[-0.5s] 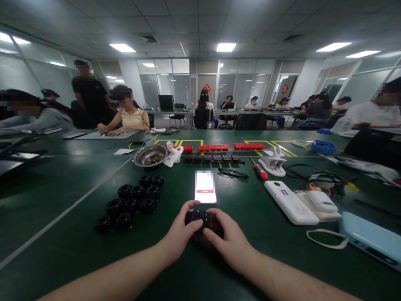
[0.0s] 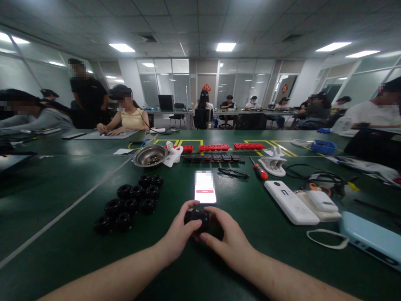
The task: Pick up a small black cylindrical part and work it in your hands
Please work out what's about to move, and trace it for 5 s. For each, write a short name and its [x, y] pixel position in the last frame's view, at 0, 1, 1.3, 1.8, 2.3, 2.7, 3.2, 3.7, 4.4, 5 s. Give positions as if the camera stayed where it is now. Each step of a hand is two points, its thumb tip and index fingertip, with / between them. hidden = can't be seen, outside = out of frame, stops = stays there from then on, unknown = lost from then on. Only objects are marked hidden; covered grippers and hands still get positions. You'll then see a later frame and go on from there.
right hand: [204, 235]/[204, 210] [203, 239]/[203, 212] [205, 232]/[202, 215] [203, 235]/[201, 216] [204, 233]/[201, 220] [203, 240]/[200, 215] [203, 239]/[201, 214] stops

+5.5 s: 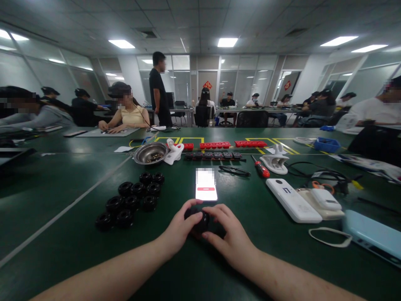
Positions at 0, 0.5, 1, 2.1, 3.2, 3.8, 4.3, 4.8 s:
left hand: [201, 212]/[202, 204] [201, 210]/[202, 203] [201, 213]/[202, 204] [202, 215]/[200, 202] [203, 216]/[202, 204] stops

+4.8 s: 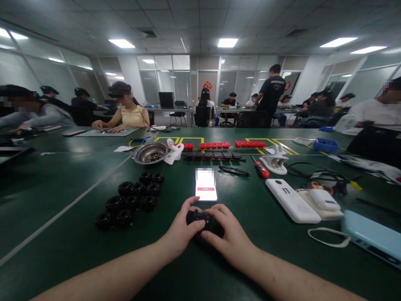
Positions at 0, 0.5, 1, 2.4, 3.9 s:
small black cylindrical part: [201, 221] [200, 219] [199, 221] [201, 223] [236, 265]
left hand: [203, 219]/[199, 199] [200, 216]/[197, 198] [200, 212]/[199, 201] [205, 219]/[204, 205] outside/[222, 234]
right hand: [204, 233]/[202, 216] [204, 231]/[203, 217] [203, 233]/[203, 217] [202, 240]/[201, 212] [236, 278]/[217, 247]

